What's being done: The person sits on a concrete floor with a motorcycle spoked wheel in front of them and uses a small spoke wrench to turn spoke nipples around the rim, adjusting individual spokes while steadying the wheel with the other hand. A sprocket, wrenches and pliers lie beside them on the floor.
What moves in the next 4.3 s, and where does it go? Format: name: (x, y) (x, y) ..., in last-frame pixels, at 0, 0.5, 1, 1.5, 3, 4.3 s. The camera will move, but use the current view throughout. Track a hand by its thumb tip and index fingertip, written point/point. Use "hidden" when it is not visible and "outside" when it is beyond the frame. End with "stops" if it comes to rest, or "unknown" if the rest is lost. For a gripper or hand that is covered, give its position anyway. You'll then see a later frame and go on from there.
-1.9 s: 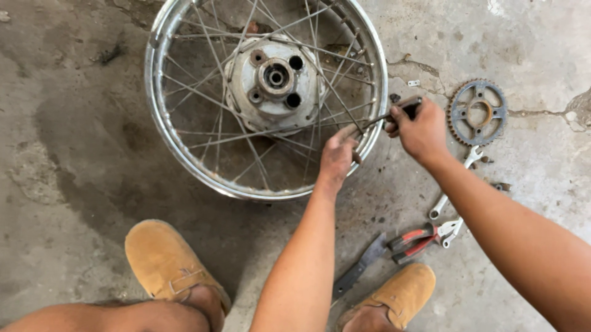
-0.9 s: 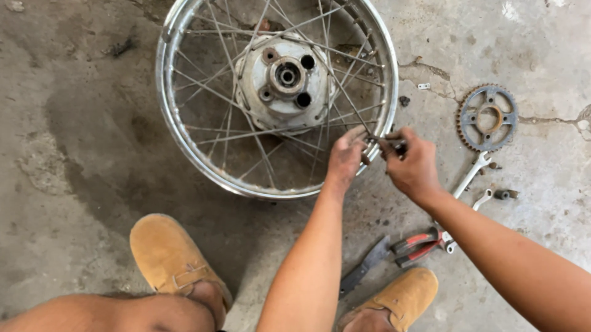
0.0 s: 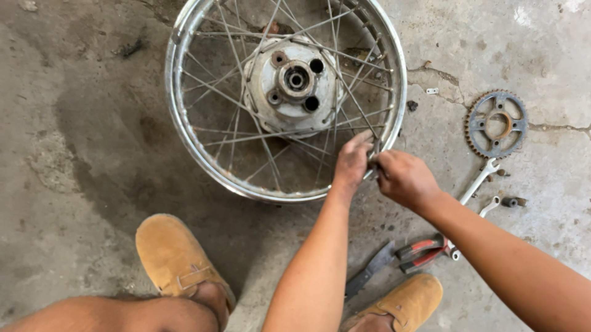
small dark metal spoke wrench: (377, 167) (399, 141) (395, 152) (408, 129) (396, 156) (404, 127)
right hand: (379, 170)/(381, 163) (390, 145)/(400, 140) (384, 154)/(393, 151) (412, 125)/(418, 125) (388, 156)/(397, 153) (406, 125)/(408, 122)

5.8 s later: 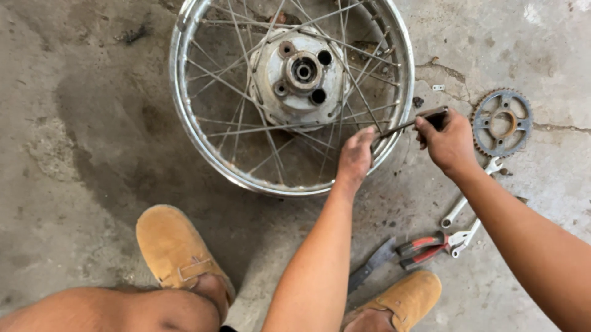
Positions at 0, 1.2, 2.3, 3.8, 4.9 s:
small dark metal spoke wrench: (412, 123) (401, 146) (395, 159) (411, 132) (381, 170)
right hand: (419, 120)/(423, 123) (390, 150)/(403, 147) (385, 164)/(394, 158) (410, 136)/(418, 136) (385, 177)/(390, 167)

